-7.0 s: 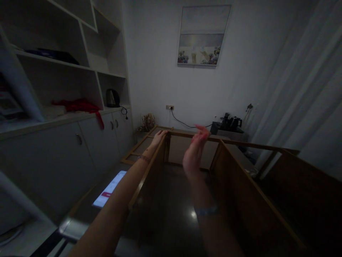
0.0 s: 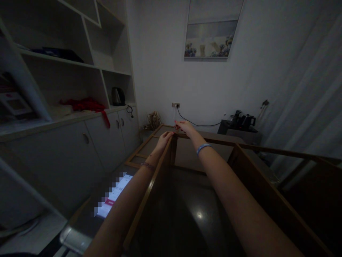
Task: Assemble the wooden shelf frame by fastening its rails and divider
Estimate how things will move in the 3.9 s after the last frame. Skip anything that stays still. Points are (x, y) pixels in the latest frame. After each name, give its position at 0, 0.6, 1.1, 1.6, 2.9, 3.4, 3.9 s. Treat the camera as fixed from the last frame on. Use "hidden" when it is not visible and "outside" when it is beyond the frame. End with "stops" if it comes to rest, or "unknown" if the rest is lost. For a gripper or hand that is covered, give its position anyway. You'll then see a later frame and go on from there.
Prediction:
wooden shelf assembly with three panels: (250, 183) (250, 183) (250, 183) (250, 183) (250, 203) (250, 203) (253, 205)

